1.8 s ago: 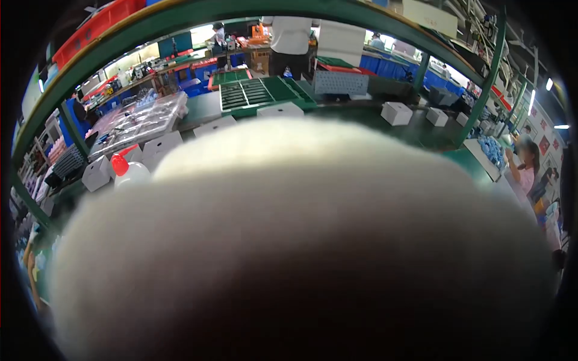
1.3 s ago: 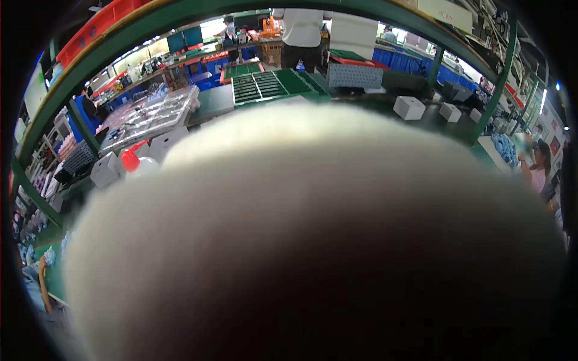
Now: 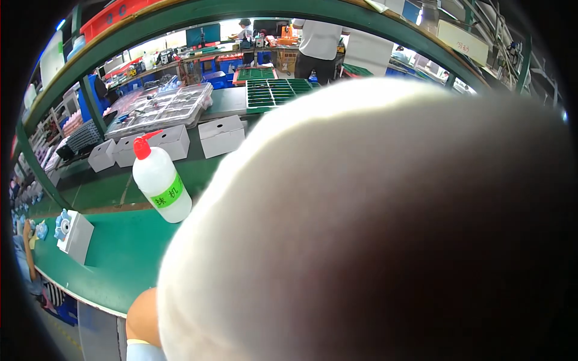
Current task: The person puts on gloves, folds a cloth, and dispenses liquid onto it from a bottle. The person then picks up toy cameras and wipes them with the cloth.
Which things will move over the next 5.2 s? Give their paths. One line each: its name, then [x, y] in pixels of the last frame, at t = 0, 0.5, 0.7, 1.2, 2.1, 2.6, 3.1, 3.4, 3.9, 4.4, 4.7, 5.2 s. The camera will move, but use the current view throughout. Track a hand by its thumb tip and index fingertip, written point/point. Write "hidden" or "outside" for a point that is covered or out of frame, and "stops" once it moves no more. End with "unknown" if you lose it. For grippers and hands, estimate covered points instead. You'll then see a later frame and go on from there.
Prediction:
left hand: [393, 206]/[397, 198] [399, 218]/[408, 208] [400, 229]/[410, 217] [399, 242]/[414, 228] [406, 274]/[441, 260] [345, 297]/[365, 290] [241, 234]/[245, 222] [230, 220]/[235, 212] [236, 225]/[241, 216] stops
right hand: [249, 213]/[249, 223] [252, 214]/[252, 226] [250, 214]/[250, 226] [256, 210]/[251, 228] [249, 224]/[248, 226] [246, 216]/[245, 221] [256, 212]/[250, 214] [256, 214]/[251, 221] [249, 220]/[248, 228] [252, 219]/[247, 226] stops

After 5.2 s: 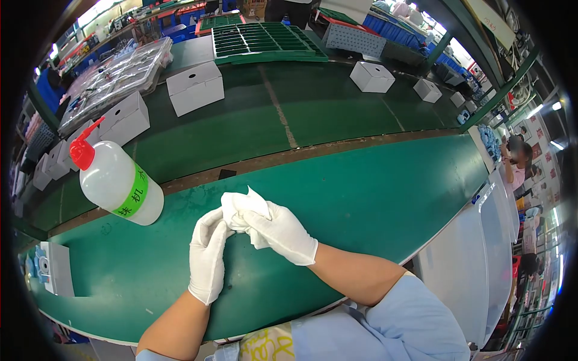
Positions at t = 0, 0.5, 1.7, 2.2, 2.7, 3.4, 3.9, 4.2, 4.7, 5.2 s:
white cloth: [242, 208] [243, 209] [243, 211] [244, 212] [243, 220] [242, 220] [244, 217] [249, 201] [252, 197] [249, 187]
left hand: [222, 224]/[226, 209] [224, 224]/[227, 210] [228, 224]/[229, 210] [225, 222]/[230, 209] [226, 221]/[230, 207] [224, 224]/[229, 212] [222, 221]/[227, 209] [207, 213]/[213, 199] [210, 211]/[213, 196] [221, 187]/[223, 176]
right hand: [245, 210]/[241, 217] [244, 212]/[241, 220] [245, 210]/[241, 215] [245, 211]/[240, 210] [244, 209]/[235, 196] [239, 205]/[234, 196] [244, 200]/[234, 193] [254, 192]/[248, 179] [260, 188]/[241, 190] [252, 188]/[241, 183]

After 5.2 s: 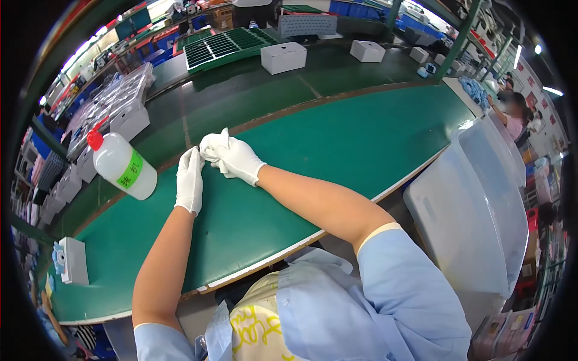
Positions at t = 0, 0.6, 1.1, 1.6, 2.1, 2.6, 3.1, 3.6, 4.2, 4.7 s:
white cloth: [213, 146] [219, 119] [216, 117] [221, 106] [203, 135] [202, 139] [200, 144] [219, 159] [257, 166] [258, 162]
left hand: [194, 151]/[198, 147] [199, 130]/[190, 124] [208, 129]/[186, 121] [243, 147]/[210, 118] [252, 156]/[239, 126] [248, 155]/[236, 129] [240, 151]/[231, 134] [238, 196]/[234, 189] [236, 217]/[233, 185] [225, 243]/[226, 210]
right hand: [214, 145]/[209, 146] [219, 120]/[214, 119] [219, 119]/[229, 106] [228, 107]/[219, 103] [210, 144]/[204, 120] [211, 163]/[208, 148] [208, 142]/[207, 139] [213, 136]/[214, 161] [228, 129]/[237, 144] [235, 127]/[237, 139]

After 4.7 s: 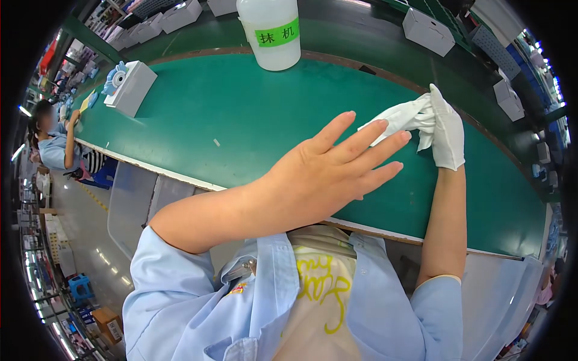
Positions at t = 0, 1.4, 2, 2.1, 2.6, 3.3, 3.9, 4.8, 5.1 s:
white cloth: [426, 137] [422, 141] [423, 141] [423, 140] [422, 141] [423, 142] [449, 132] [423, 146] [423, 133]
left hand: [354, 188]/[395, 165] [240, 78]/[263, 150] [153, 94]/[214, 152] [150, 96]/[212, 154] [144, 80]/[203, 143] [374, 139]/[381, 121] [402, 59]/[398, 51] [426, 77]/[413, 73] [426, 106]/[437, 94]
right hand: [434, 90]/[423, 99] [431, 93]/[420, 106] [431, 92]/[416, 103] [431, 92]/[417, 103] [428, 93]/[416, 105] [433, 89]/[419, 104] [467, 91]/[461, 90] [434, 97]/[416, 113] [424, 102]/[418, 105]

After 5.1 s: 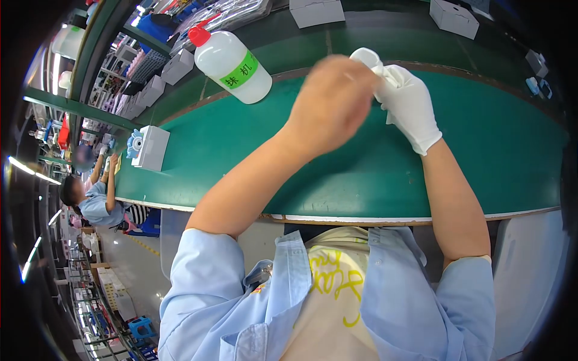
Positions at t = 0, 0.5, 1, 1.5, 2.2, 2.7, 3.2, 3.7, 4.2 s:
white cloth: [387, 108] [367, 96] [351, 113] [350, 119] [370, 114] [382, 112] [332, 113] [358, 173] [339, 108]
left hand: [362, 83]/[362, 67] [348, 98]/[353, 92] [363, 99]/[377, 73] [370, 62]/[386, 59] [360, 73]/[373, 52] [305, 41]/[340, 31] [304, 39]/[348, 31] [379, 71]/[384, 58] [370, 99]/[366, 72]
right hand: [372, 78]/[372, 84] [351, 102]/[353, 103] [339, 120]/[343, 124] [334, 123]/[337, 127] [358, 88]/[362, 86] [366, 69]/[366, 85] [320, 128]/[328, 99] [319, 158]/[339, 160] [329, 129]/[326, 122]

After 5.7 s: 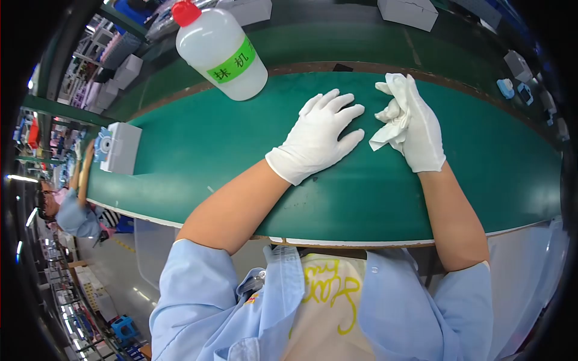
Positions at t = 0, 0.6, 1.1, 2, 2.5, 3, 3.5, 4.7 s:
white cloth: [394, 117] [363, 93] [339, 93] [342, 153] [356, 85] [346, 134] [337, 118] [342, 115]
left hand: [356, 133]/[359, 110] [356, 117]/[352, 106] [298, 73]/[308, 76] [307, 181]/[308, 170] [294, 94]/[297, 82] [310, 172]/[299, 165] [297, 96]/[296, 87] [329, 140]/[306, 130]
right hand: [405, 79]/[380, 89] [392, 64]/[355, 59] [377, 73]/[366, 79] [407, 165]/[400, 164] [423, 90]/[424, 77] [405, 152]/[402, 150] [386, 101]/[400, 115] [401, 134]/[402, 116]

